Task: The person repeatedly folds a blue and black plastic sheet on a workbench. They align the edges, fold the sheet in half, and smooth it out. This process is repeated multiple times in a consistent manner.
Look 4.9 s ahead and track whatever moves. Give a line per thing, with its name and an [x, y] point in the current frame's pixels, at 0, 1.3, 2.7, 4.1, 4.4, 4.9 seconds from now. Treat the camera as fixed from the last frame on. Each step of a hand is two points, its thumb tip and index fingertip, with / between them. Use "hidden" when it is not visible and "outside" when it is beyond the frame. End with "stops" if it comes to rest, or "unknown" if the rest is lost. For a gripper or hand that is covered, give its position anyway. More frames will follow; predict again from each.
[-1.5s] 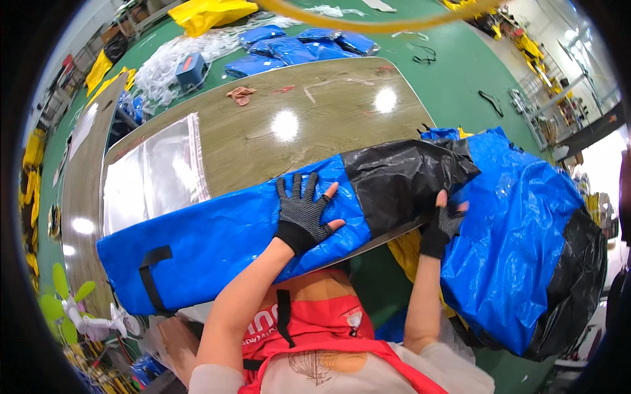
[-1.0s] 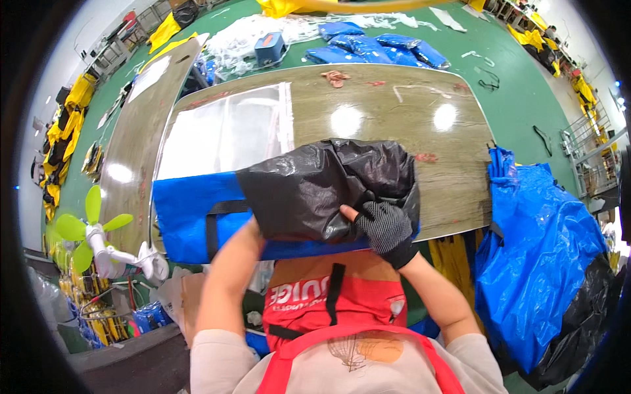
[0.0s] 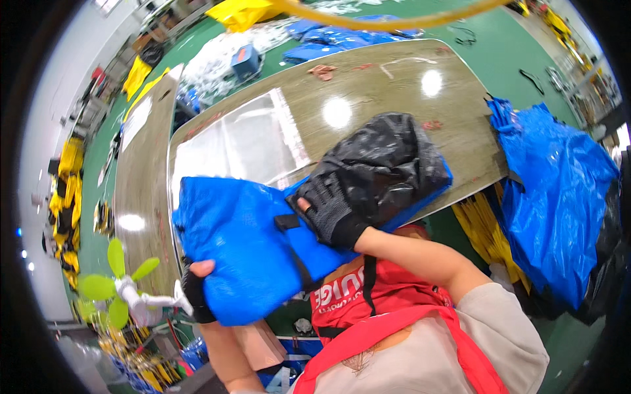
blue and black plastic sheet: [315, 212] [386, 189] [406, 180] [334, 265] stops
clear plastic bag: [239, 146] [239, 146] [279, 173] stops
left hand: [210, 264]/[218, 219] [424, 142]/[430, 128] [322, 212]/[314, 187] [313, 231]/[308, 210] [303, 238]/[290, 218] [264, 247]/[267, 241]
right hand: [309, 222]/[295, 199] [429, 222]/[437, 181] [461, 192]/[450, 181] [328, 164]/[341, 160] [334, 179]/[343, 184] [362, 215]/[360, 217]

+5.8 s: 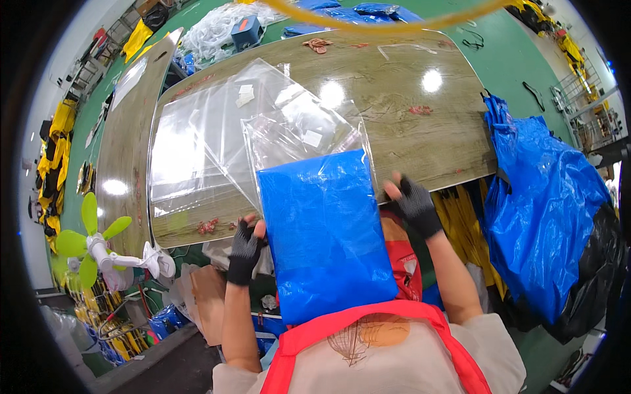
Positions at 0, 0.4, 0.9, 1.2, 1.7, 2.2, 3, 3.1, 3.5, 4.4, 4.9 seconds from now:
blue and black plastic sheet: [325, 236] [322, 238] [299, 172] [334, 155] [309, 147] [357, 93] [422, 139] [425, 135] [382, 209] [362, 230] [359, 221]
clear plastic bag: [315, 187] [309, 202] [288, 167] [318, 148] [299, 145] [354, 88] [423, 128] [426, 124] [376, 192] [360, 212] [356, 206]
left hand: [268, 228]/[267, 220] [299, 297]/[292, 265] [377, 240]/[375, 224] [358, 209]/[349, 185] [431, 208]/[438, 135] [379, 210]/[376, 193] [263, 98]/[294, 87] [209, 110]/[258, 89] [267, 91]/[249, 82] [359, 133]/[355, 121] [299, 126]/[308, 128]
right hand: [377, 203]/[381, 194] [393, 285]/[380, 250] [381, 237]/[395, 151] [404, 183]/[391, 149] [414, 174]/[421, 145] [446, 119]/[443, 96] [515, 99]/[495, 87] [526, 94]/[503, 82] [445, 84]/[430, 95] [353, 167]/[374, 140] [312, 129]/[315, 126]

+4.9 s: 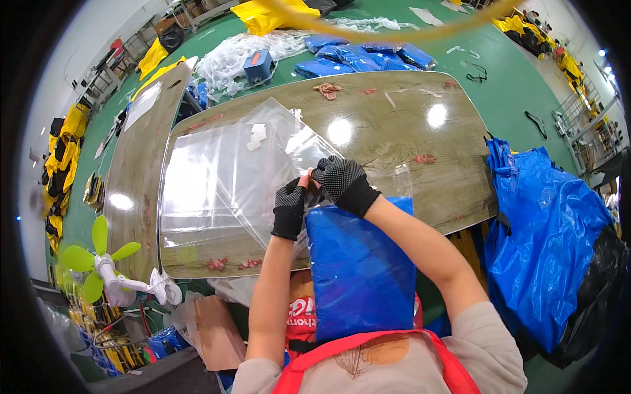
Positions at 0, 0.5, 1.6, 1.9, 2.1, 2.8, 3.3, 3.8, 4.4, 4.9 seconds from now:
blue and black plastic sheet: [361, 268] [362, 249] [369, 257] [373, 257] [372, 258] [377, 245] [392, 246] [408, 266] [415, 33] hidden
blue and black plastic sheet: [552, 241] [552, 241] [552, 241] [552, 241] [552, 241] [552, 241] [552, 241] [552, 241] [552, 241] [437, 177]
clear plastic bag: [359, 254] [362, 238] [370, 246] [374, 246] [373, 247] [376, 239] [392, 244] [408, 266] [415, 33] hidden
thin clear adhesive backing strip: [320, 173] [517, 62] [441, 88] [415, 103] [425, 90] [433, 99] [433, 99] [433, 99] [433, 99] hidden
left hand: [307, 177]/[315, 178] [275, 181]/[289, 177] [257, 222]/[271, 213] [258, 226]/[274, 217] [257, 227]/[274, 220] [256, 207]/[273, 196] [256, 226]/[263, 205] [408, 252]/[395, 212] [320, 78]/[332, 89] [295, 140]/[289, 130]
right hand: [319, 180]/[321, 177] [496, 56]/[494, 55] [513, 73]/[509, 67] [461, 112]/[442, 114] [451, 73]/[438, 67] [462, 158]/[440, 153] [452, 224]/[448, 219] [415, 246]/[422, 213] [489, 175]/[506, 156] [259, 272]/[261, 255]

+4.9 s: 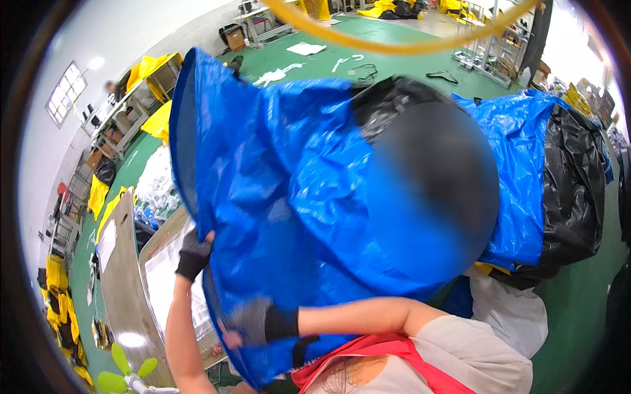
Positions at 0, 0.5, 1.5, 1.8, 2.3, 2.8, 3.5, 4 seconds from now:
blue and black plastic sheet: [315, 207] [287, 244] [303, 256] [312, 258] [298, 253] [311, 251] [319, 256] [307, 276]
left hand: [215, 233]/[211, 226] [185, 312]/[166, 304] [282, 320]/[261, 301] [309, 304]/[290, 287] [263, 309]/[240, 276] [283, 317]/[265, 293] [382, 250]/[391, 233] [213, 369]/[210, 352]
right hand: [235, 338]/[232, 325] [341, 177]/[348, 171] [367, 230]/[348, 225] [393, 263]/[381, 260] [394, 271]/[378, 252] [373, 212]/[367, 187] [367, 194]/[368, 181] [369, 183]/[383, 181]

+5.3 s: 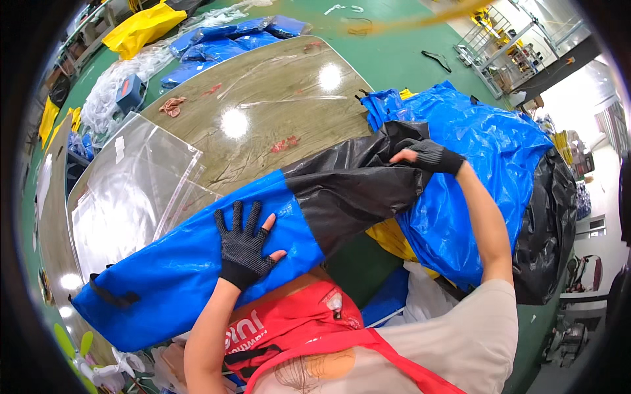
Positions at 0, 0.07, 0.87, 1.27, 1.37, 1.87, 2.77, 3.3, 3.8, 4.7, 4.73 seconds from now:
blue and black plastic sheet: [266, 234] [267, 233] [254, 233] [239, 242] [232, 245] [181, 276] [173, 283] [227, 237] [251, 262] [278, 192] [284, 190]
left hand: [285, 254]/[271, 216] [284, 254]/[271, 216] [302, 220]/[287, 182] [307, 217]/[291, 181] [306, 217]/[289, 182] [169, 302]/[158, 283] [100, 346]/[105, 329] [282, 225]/[274, 189] [274, 207]/[275, 181] [235, 217]/[226, 201] [215, 193]/[208, 185]
right hand: [405, 168]/[396, 162] [410, 177]/[398, 164] [390, 154]/[398, 141] [372, 174]/[377, 164] [329, 207]/[336, 183] [241, 273]/[214, 251] [167, 280]/[157, 264] [204, 297]/[193, 285] [325, 257]/[320, 225] [320, 223]/[317, 200] [323, 223]/[319, 203]

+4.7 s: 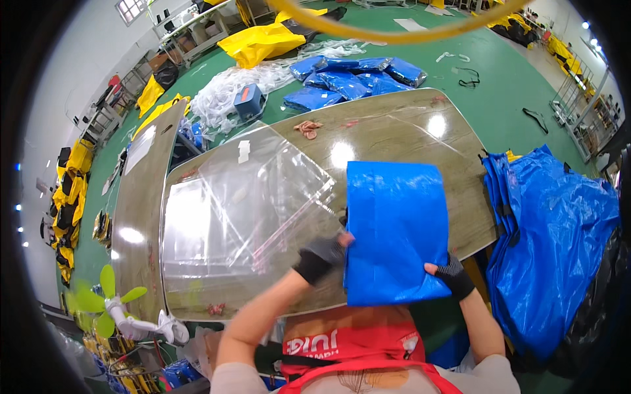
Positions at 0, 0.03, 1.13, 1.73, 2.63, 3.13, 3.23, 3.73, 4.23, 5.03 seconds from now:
blue and black plastic sheet: [396, 231] [400, 231] [381, 284] [310, 322] [305, 319] [300, 320] [301, 320] [294, 323] [332, 325] [353, 323]
clear plastic bag: [264, 195] [264, 195] [270, 241] [253, 242] [250, 237] [250, 239] [252, 240] [249, 247] [314, 245] [338, 271]
left hand: [352, 244]/[345, 228] [338, 219]/[331, 209] [296, 258]/[298, 243] [285, 291]/[286, 271] [271, 294]/[260, 273] [270, 296]/[253, 273] [271, 296]/[255, 273] [236, 291]/[231, 275] [294, 323]/[295, 308] [296, 332]/[303, 327]
right hand: [427, 266]/[426, 245] [428, 267]/[427, 248] [427, 310]/[422, 287] [333, 235]/[346, 235] [323, 234]/[326, 236] [332, 250]/[338, 256] [337, 260]/[344, 262] [309, 301]/[308, 278] [366, 324]/[375, 304] [393, 331]/[390, 312]

